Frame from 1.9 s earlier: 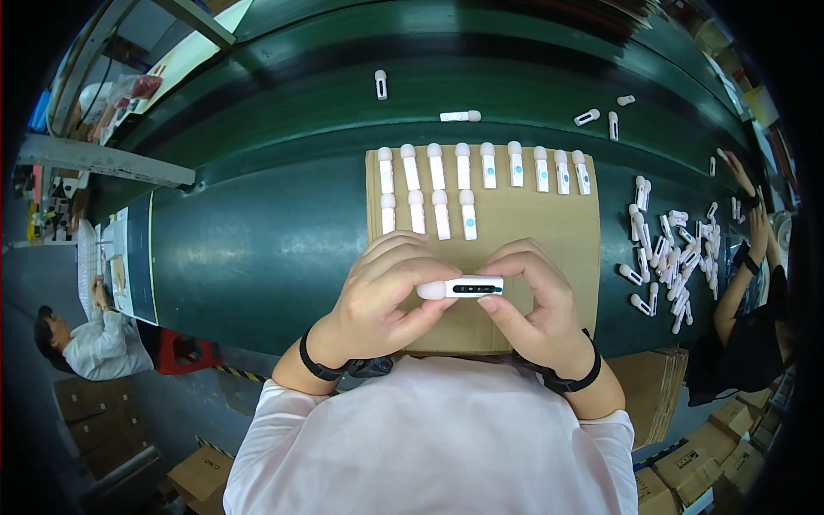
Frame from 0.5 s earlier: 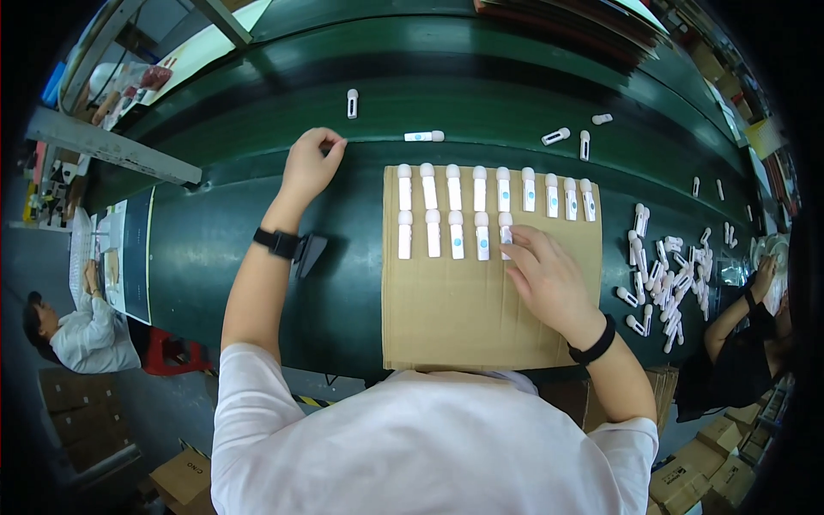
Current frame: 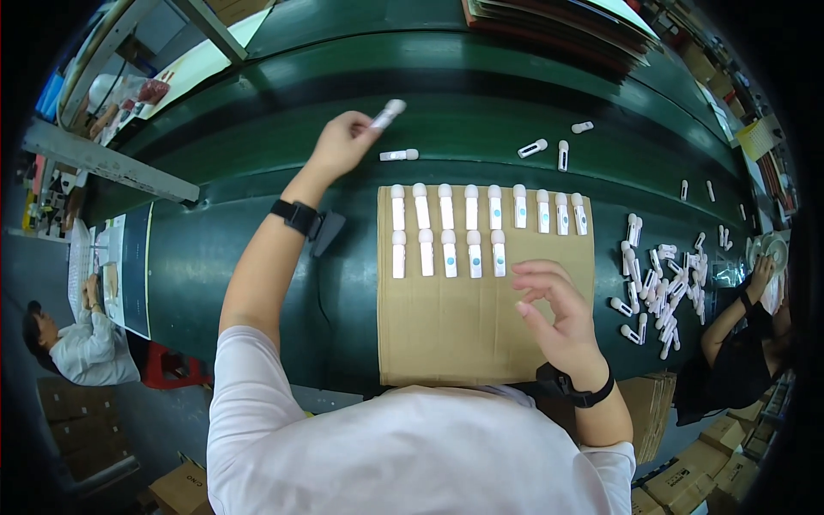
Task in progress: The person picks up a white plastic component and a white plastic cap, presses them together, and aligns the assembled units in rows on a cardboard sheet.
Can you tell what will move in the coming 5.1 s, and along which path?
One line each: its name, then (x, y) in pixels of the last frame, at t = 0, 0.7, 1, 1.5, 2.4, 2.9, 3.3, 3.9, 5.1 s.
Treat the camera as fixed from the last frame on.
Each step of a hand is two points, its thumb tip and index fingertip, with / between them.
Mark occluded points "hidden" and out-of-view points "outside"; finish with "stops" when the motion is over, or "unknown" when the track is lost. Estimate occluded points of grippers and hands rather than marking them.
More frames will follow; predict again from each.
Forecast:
white mini wand massager: (386, 116) (507, 288) (570, 302) (571, 320) (526, 333) (525, 336) (524, 338) (509, 338) (548, 259)
white mini wand massager: (399, 154) (399, 154) (366, 155) (339, 152) (454, 330) (453, 336) (453, 331) (480, 338) (526, 254)
left hand: (377, 131)/(371, 128) (461, 274)/(469, 258) (366, 150)/(361, 145) (340, 166)/(332, 161) (440, 339)/(439, 318) (439, 344)/(443, 323) (441, 340)/(448, 320) (458, 337)/(474, 320) (517, 294)/(522, 283)
right hand: (520, 308)/(516, 282) (503, 298)/(509, 275) (557, 313)/(564, 300) (555, 328)/(560, 313) (498, 340)/(507, 319) (500, 342)/(507, 324) (504, 346)/(512, 328) (492, 336)/(492, 315) (550, 289)/(548, 281)

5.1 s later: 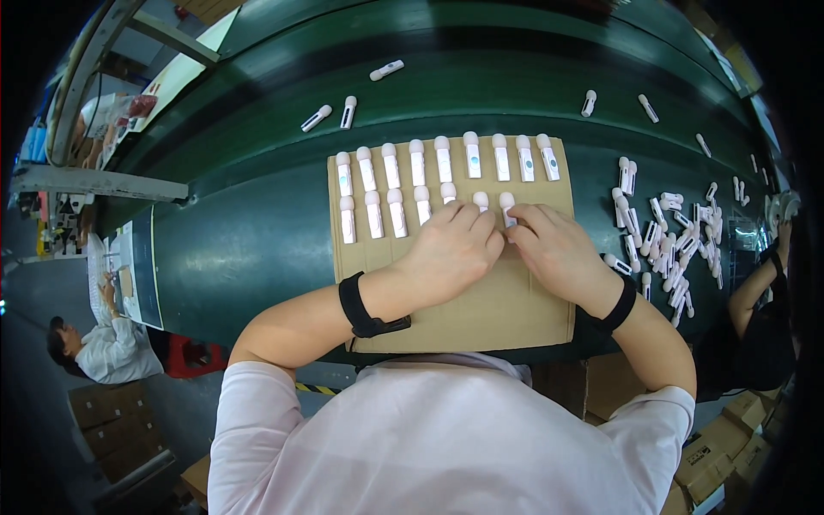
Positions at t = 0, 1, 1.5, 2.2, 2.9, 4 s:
white mini wand massager: (315, 118) (282, 127) hidden hidden hidden hidden
white mini wand massager: (348, 112) (348, 112) (281, 98) (351, 45) (671, 233) hidden
white mini wand massager: (386, 70) (386, 70) (386, 70) (381, 42) (675, 232) hidden
white mini wand massager: (588, 103) (588, 103) (523, 68) (666, 283) (643, 326) (479, 330)
left hand: (481, 252)/(485, 239) (292, 133)/(284, 125) (316, 113)/(302, 117) (318, 75)/(311, 71) (633, 233)/(636, 212) (450, 320)/(459, 290)
right hand: (522, 245)/(518, 236) (586, 123)/(575, 102) (558, 105)/(554, 94) (613, 267)/(613, 264) (594, 308)/(600, 299) (482, 326)/(478, 305)

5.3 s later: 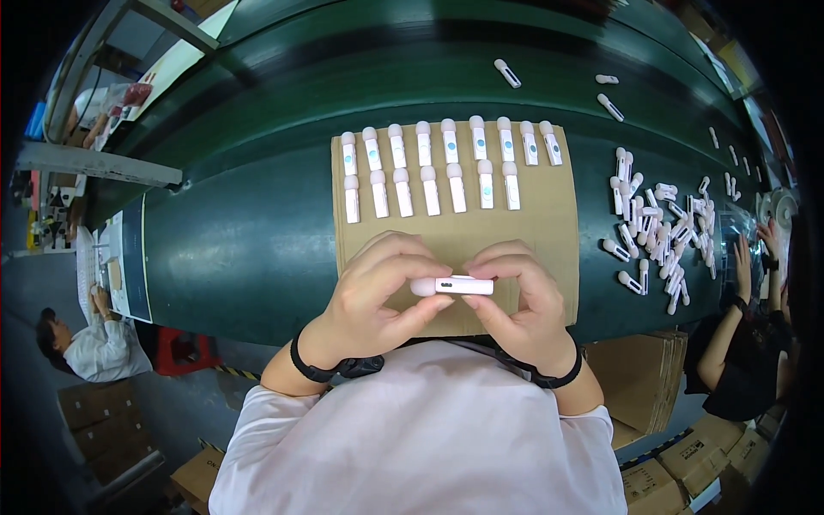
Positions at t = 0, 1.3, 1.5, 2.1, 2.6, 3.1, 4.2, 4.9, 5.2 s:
white mini wand massager: (452, 286) (540, 202) (538, 189) stops
white mini wand massager: (507, 73) (507, 73) (507, 73) (507, 73) (417, 49) (373, 50) (467, 313) stops
white mini wand massager: (610, 107) (610, 107) (610, 107) (562, 87) (546, 69) (654, 185) hidden hidden hidden
white mini wand massager: (606, 79) (606, 79) (606, 79) (606, 79) (542, 30) (647, 153) hidden hidden hidden
left hand: (439, 296)/(442, 274) (290, 229)/(290, 224) (281, 207)/(281, 204) (319, 79)/(316, 74) (401, 79)/(409, 69) (369, 89)/(368, 88) (447, 323)/(440, 289) (443, 321)/(450, 295) (441, 321)/(452, 296)
right hand: (466, 297)/(475, 273) (547, 231)/(548, 222) (548, 217)/(545, 205) (561, 109)/(562, 97) (549, 88)/(553, 83) (643, 205)/(649, 196) (474, 323)/(485, 298) stops

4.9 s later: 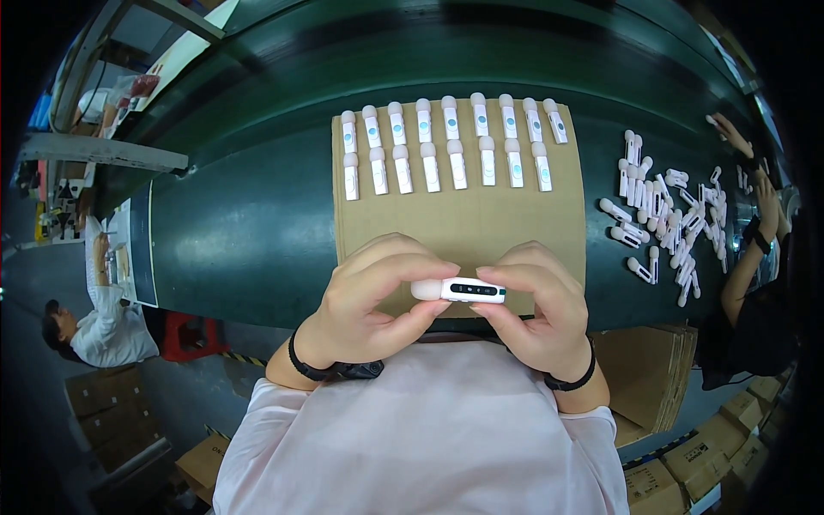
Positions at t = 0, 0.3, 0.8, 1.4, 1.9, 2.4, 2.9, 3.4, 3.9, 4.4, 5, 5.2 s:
white mini wand massager: (458, 290) (457, 290) (465, 287) (555, 245) (573, 188) (573, 168) stops
white mini wand massager: (640, 270) (640, 270) (640, 270) (640, 270) (640, 270) (640, 270) (640, 270) (634, 267) (478, 283) (452, 290) (448, 286) (447, 286)
left hand: (438, 298)/(444, 269) (436, 298)/(446, 270) (451, 295)/(454, 268) (428, 302)/(435, 272) (414, 291)/(419, 265) (416, 293)/(423, 266) (391, 264)/(395, 238) (382, 260)/(384, 234) (442, 301)/(445, 265) (432, 307)/(431, 272) (434, 297)/(438, 267) (431, 296)/(438, 272)
right hand: (472, 305)/(484, 271) (472, 302)/(481, 273) (466, 303)/(475, 277) (544, 263)/(547, 245) (574, 215)/(576, 208) (579, 198)/(577, 186) (636, 257)/(640, 247) (631, 275)/(637, 263) (480, 298)/(474, 275) (454, 304)/(451, 279) (462, 298)/(460, 270) (462, 297)/(459, 270)

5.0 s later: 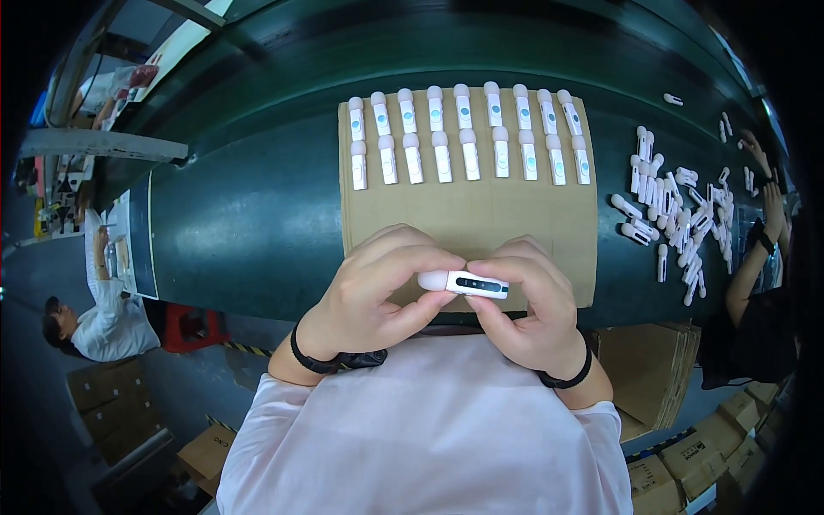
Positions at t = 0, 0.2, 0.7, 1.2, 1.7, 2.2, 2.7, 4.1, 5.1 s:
white mini wand massager: (463, 283) (462, 283) (458, 275) (466, 290) (382, 243) (366, 230) (368, 217) (352, 219) (359, 215)
white mini wand massager: (672, 99) (672, 99) (672, 99) (672, 99) (672, 99) (672, 99) (672, 99) (638, 121) (405, 278)
left hand: (446, 294)/(453, 263) (444, 293)/(452, 268) (449, 287)/(451, 259) (451, 295)/(461, 274) (379, 257)/(383, 243) (364, 252)/(362, 238) (368, 245)/(364, 221) (357, 239)/(347, 225) (420, 282)/(415, 256)
right hand: (475, 295)/(475, 267) (475, 294)/(474, 267) (476, 292)/(485, 263) (468, 309)/(471, 281) (512, 289)/(508, 270) (524, 284)/(520, 278) (530, 286)/(525, 280) (650, 134)/(648, 124) (448, 279)/(446, 255)

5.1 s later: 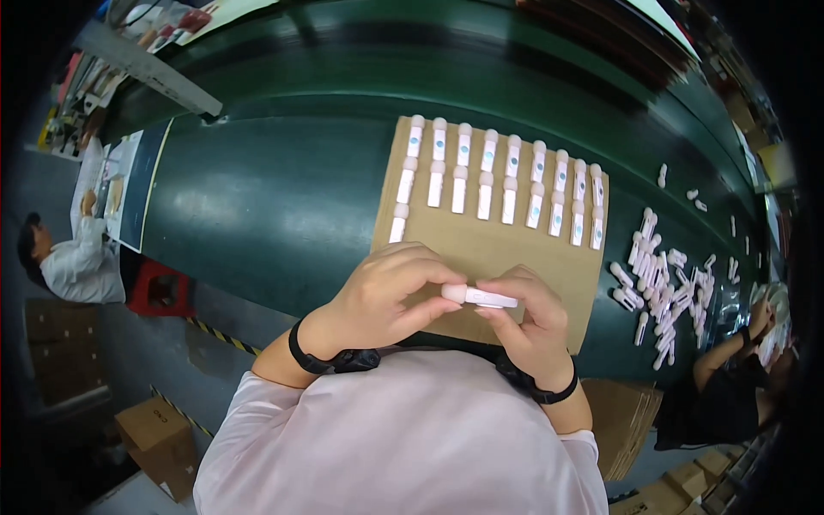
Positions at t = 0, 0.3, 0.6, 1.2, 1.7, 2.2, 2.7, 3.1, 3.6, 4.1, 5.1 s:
white mini wand massager: (479, 296) (478, 299) (473, 294) (469, 293) (451, 288) (427, 235) stops
white mini wand massager: (662, 175) (662, 175) (662, 175) (662, 175) (662, 175) (662, 175) (662, 175) (662, 175) (662, 175) (645, 135) (478, 313)
left hand: (453, 304)/(457, 279) (456, 311)/(463, 286) (450, 305)/(460, 284) (457, 310)/(468, 289) (438, 301)/(446, 278) (382, 257)/(377, 228) (393, 261)/(384, 216) (389, 258)/(379, 212) (368, 247)/(354, 208) (368, 258)/(361, 218) (462, 318)/(469, 297)
right hand: (477, 307)/(483, 285) (474, 313)/(480, 292) (481, 310)/(489, 287) (479, 311)/(488, 290) (455, 308)/(458, 285) (440, 271)/(439, 256) (437, 269)/(435, 251) (500, 273)/(504, 248) (614, 155)/(612, 140) (603, 160)/(603, 147) (482, 326)/(491, 303)

